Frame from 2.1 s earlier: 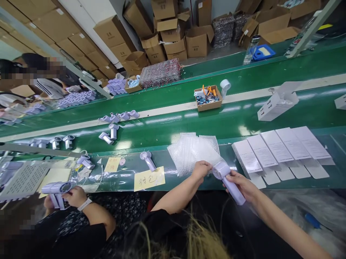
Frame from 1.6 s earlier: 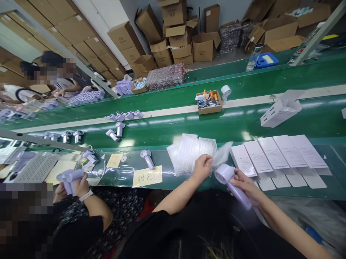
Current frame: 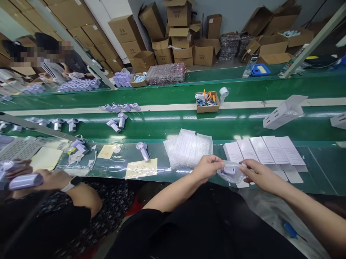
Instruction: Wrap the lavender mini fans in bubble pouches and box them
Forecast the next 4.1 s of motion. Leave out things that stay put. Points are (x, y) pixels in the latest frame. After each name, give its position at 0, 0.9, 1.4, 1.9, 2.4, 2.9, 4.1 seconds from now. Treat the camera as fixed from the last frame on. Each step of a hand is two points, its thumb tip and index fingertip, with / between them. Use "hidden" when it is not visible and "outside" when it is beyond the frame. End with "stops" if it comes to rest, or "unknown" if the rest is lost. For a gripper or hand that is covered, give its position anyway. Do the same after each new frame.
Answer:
lavender mini fan: (230, 171) (197, 143) (224, 139) (225, 146) hidden hidden hidden
lavender mini fan: (143, 150) (143, 150) (143, 150) (143, 150) (143, 150) (166, 148) (230, 173)
clear bubble pouch: (229, 172) (194, 145) (220, 141) (221, 147) hidden hidden hidden
clear bubble pouch: hidden hidden hidden hidden (209, 149) (209, 149) (219, 151)
white product box: (234, 153) (224, 153) (225, 146) (224, 148) hidden hidden (328, 112)
left hand: (226, 161)/(223, 163) (188, 141)/(185, 143) (219, 141)/(218, 139) (233, 161)/(232, 150) (177, 152)/(178, 155) (171, 151)/(170, 156) (216, 157)/(217, 159)
right hand: (238, 168)/(241, 172) (230, 151)/(224, 149) (229, 151)/(228, 138) (231, 153)/(230, 141) unknown

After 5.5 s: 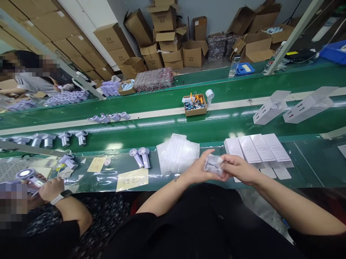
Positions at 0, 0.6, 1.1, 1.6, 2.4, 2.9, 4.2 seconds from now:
lavender mini fan: (214, 165) (185, 156) (204, 143) (216, 154) hidden hidden hidden
lavender mini fan: (145, 156) (145, 156) (145, 156) (145, 156) (144, 156) (151, 151) (195, 156)
clear bubble pouch: (214, 165) (190, 155) (201, 143) (213, 153) hidden hidden hidden
white product box: (234, 150) (220, 151) (213, 149) (215, 150) hidden hidden hidden
left hand: (216, 171)/(212, 160) (182, 151)/(181, 156) (193, 136)/(190, 142) (213, 150)/(211, 148) (152, 161)/(151, 161) (156, 155)/(157, 161) (168, 137)/(166, 130)
right hand: (223, 164)/(222, 165) (224, 149)/(216, 145) (215, 157)/(215, 143) (212, 162)/(215, 149) unknown

